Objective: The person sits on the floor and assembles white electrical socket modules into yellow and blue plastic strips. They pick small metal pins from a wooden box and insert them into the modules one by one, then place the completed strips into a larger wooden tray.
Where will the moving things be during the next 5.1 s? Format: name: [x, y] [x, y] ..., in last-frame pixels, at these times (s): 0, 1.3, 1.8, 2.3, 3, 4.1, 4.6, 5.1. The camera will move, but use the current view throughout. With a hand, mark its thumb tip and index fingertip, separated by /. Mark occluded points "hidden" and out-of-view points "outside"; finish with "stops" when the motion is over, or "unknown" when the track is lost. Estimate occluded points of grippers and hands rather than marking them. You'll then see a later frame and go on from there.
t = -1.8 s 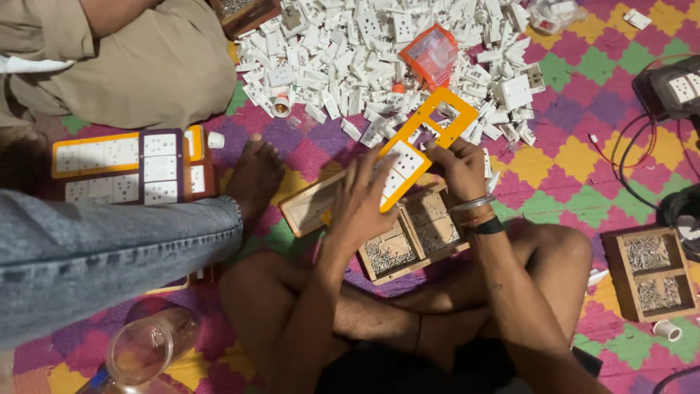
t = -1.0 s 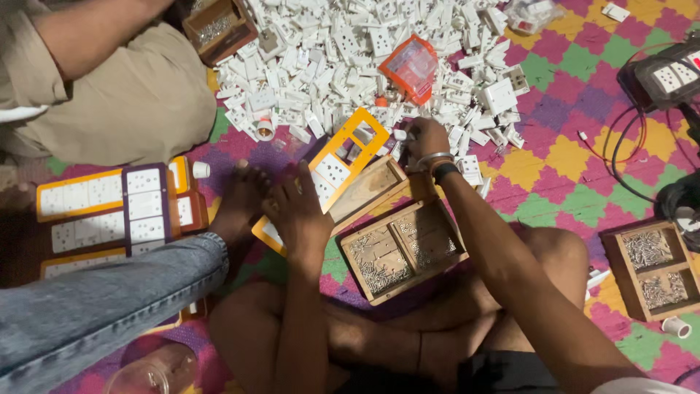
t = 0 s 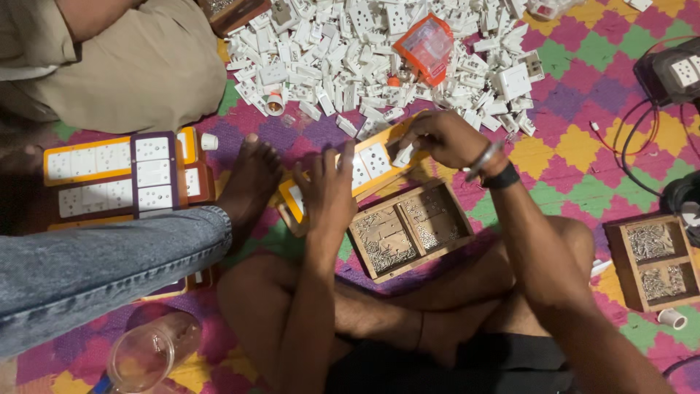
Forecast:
yellow plastic socket plate: [359, 167] [335, 171] [364, 170] [379, 188] [368, 168] [364, 176] [345, 215] [340, 217]
white switch module: [404, 154] [357, 142] [395, 153] [412, 169] [396, 148] [394, 164] [372, 206] [369, 208]
white switch module: hidden hidden [415, 151] [426, 161] [407, 140] [407, 158] [382, 199] [382, 202]
left hand: [344, 193]/[347, 144] [331, 203]/[306, 156] [360, 206]/[350, 153] [372, 221]/[366, 166] [360, 201]/[352, 148] [350, 207]/[350, 156] [376, 230]/[362, 187] [373, 226]/[356, 189]
right hand: [418, 147]/[402, 142] [391, 129]/[402, 125] [427, 143]/[418, 134] [427, 159]/[427, 150] [407, 148]/[411, 142] [404, 153]/[426, 124] [389, 192]/[401, 167] [382, 205]/[401, 174]

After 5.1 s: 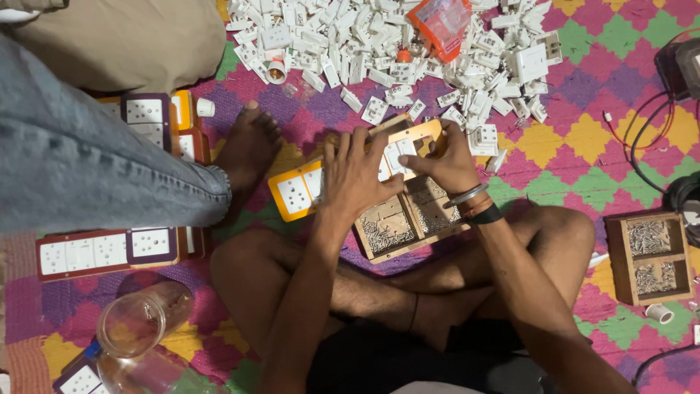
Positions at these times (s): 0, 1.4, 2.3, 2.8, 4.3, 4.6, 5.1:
yellow plastic socket plate: [359, 170] [369, 168] [369, 163] [373, 165] [376, 147] [379, 149] [384, 151]
white switch module: [393, 159] [403, 156] [405, 151] [409, 153] [410, 132] [414, 133] [419, 134]
white switch module: [407, 152] [416, 150] [417, 144] [423, 148] [423, 125] [427, 126] [432, 128]
left hand: [395, 180]/[379, 137] [395, 193]/[382, 125] [385, 184]/[387, 124] [388, 187]/[392, 125] [393, 168]/[390, 103] [396, 172]/[393, 104] [401, 172]/[398, 106]
right hand: [405, 158]/[427, 127] [416, 143]/[439, 126] [414, 148]/[442, 124] [424, 139]/[444, 135] [419, 210]/[415, 205] [445, 177]/[438, 175] [432, 207]/[436, 204]

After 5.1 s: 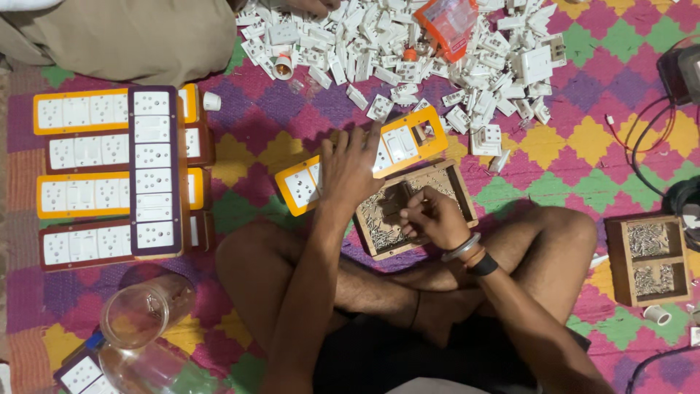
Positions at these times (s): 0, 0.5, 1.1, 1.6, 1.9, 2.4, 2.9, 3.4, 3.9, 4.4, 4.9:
yellow plastic socket plate: [362, 160] [368, 162] [373, 165] [382, 168] [383, 171] [380, 172] [383, 181] [381, 173] [397, 180] stops
white switch module: [394, 146] [400, 147] [407, 150] [417, 153] [418, 158] [415, 162] [418, 167] [413, 158] [432, 163] stops
white switch module: [406, 141] [413, 143] [421, 144] [431, 147] [431, 150] [427, 154] [430, 159] [425, 150] [447, 157] stops
left hand: [378, 179]/[375, 120] [384, 183]/[380, 120] [392, 188]/[387, 122] [402, 192]/[395, 125] [420, 200]/[414, 130] [424, 186]/[408, 131] [419, 200]/[407, 136] [411, 192]/[401, 125] [423, 203]/[419, 125] [418, 199]/[418, 122] [417, 204]/[420, 126]
right hand: [406, 212]/[410, 209] [432, 172]/[427, 164] [433, 161]/[435, 157] [446, 160]/[453, 155] [439, 161]/[441, 164] [436, 168]/[436, 165] [437, 175]/[465, 155] [441, 167]/[473, 146] [416, 257]/[405, 240] [459, 204]/[450, 203] [463, 149]/[455, 148]

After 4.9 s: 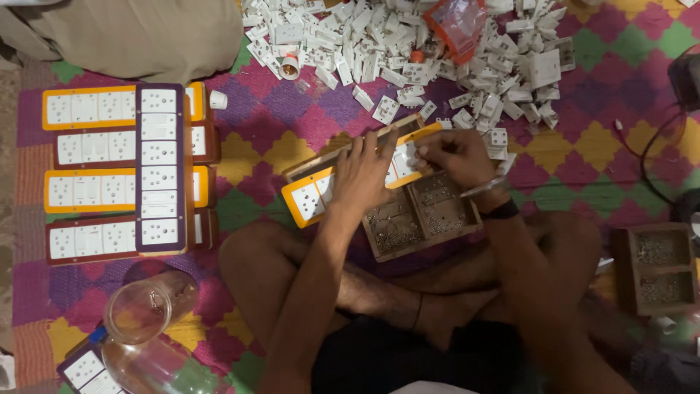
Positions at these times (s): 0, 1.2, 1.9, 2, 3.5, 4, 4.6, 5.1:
yellow plastic socket plate: [367, 174] [365, 167] [337, 178] [328, 173] [374, 143] [329, 179] [313, 176] [313, 171]
white switch module: [400, 162] [396, 154] [362, 156] [358, 156] hidden [358, 163] [343, 160] [347, 156]
white switch module: [412, 156] [408, 147] [372, 150] [367, 150] hidden [368, 159] [352, 155] [356, 151]
left hand: [389, 198]/[390, 128] [388, 183]/[386, 125] [366, 177]/[356, 128] [363, 176]/[346, 128] outside [352, 187]/[343, 140] [340, 186]/[333, 136] [341, 183]/[333, 132]
right hand: [425, 149]/[419, 148] [419, 157]/[439, 139] [437, 215]/[442, 193] [452, 209]/[458, 189] unknown

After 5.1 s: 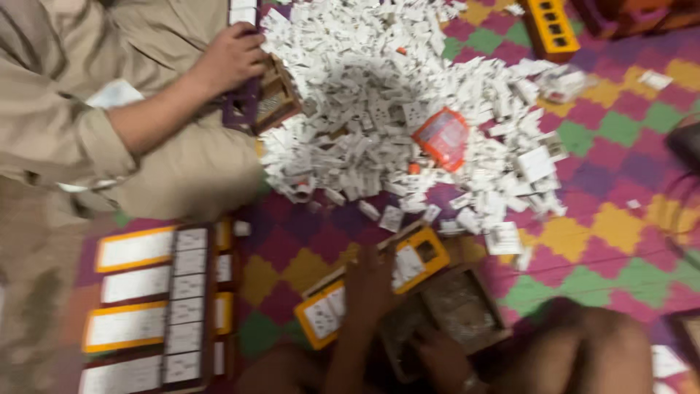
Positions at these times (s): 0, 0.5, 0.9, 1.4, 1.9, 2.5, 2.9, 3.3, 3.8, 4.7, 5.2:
yellow plastic socket plate: [372, 286] [381, 283] [384, 282] [394, 283] [405, 274] [407, 262] [401, 262] [400, 264] [405, 261] [407, 260] [411, 255]
white switch module: [408, 265] [413, 261] [416, 260] [427, 260] [430, 253] [435, 245] [430, 244] [429, 248] [431, 244] [433, 240] [436, 236]
white switch module: [418, 259] [422, 255] [426, 253] [437, 253] [441, 246] [445, 238] [440, 237] [439, 240] [441, 236] [444, 233] [446, 229]
left hand: [405, 295]/[389, 241] [419, 288]/[399, 235] [418, 292]/[403, 233] [435, 288]/[413, 234] [434, 281]/[421, 228] [436, 275]/[421, 219] [435, 274]/[417, 219] [431, 278]/[416, 222] [431, 278]/[413, 218] [437, 272]/[419, 213] [440, 270]/[419, 211]
right hand: [413, 358]/[404, 346] [425, 355]/[423, 348] [429, 353]/[424, 342] [442, 350]/[432, 335] [458, 344]/[443, 315] [458, 274]/[453, 268] [445, 258]/[444, 252] [438, 261]/[445, 256] [440, 257]/[447, 256] [445, 254]/[456, 254] [446, 249]/[456, 243]

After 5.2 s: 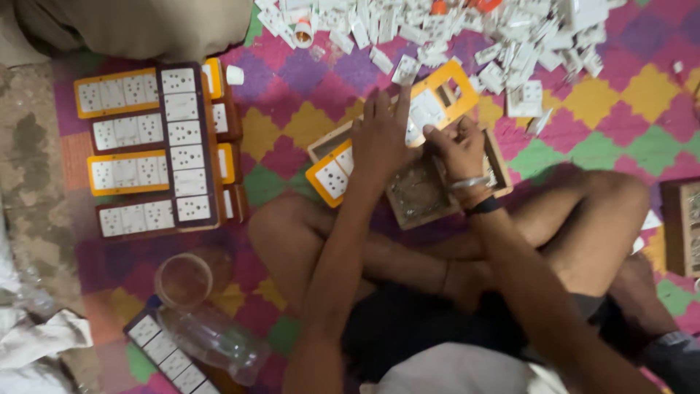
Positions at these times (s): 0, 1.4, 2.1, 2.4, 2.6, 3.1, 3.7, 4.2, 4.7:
yellow plastic socket plate: [392, 132] [387, 130] [389, 134] [392, 133] [394, 133] [397, 136] [396, 136] [395, 139] [409, 131]
white switch module: [420, 113] [416, 112] [423, 121] [428, 124] [432, 126] [435, 127] [432, 129] [431, 131] [439, 116]
white switch module: [432, 105] [428, 104] [435, 115] [442, 122] [444, 124] [448, 125] hidden hidden [451, 108]
left hand: [420, 149]/[405, 81] [413, 149]/[400, 80] [416, 153]/[408, 97] [422, 152]/[417, 102] [422, 152]/[420, 102] [425, 154]/[421, 102] [423, 154]/[418, 101] [425, 161]/[419, 103] [435, 154]/[431, 99]
right hand: [429, 127]/[441, 121] [407, 198]/[407, 190] [443, 125]/[447, 121] [431, 110]/[435, 99] [428, 109]/[430, 99] [431, 107]/[431, 91] [431, 115]/[431, 104] [428, 113]/[430, 107] [481, 71]/[473, 93]

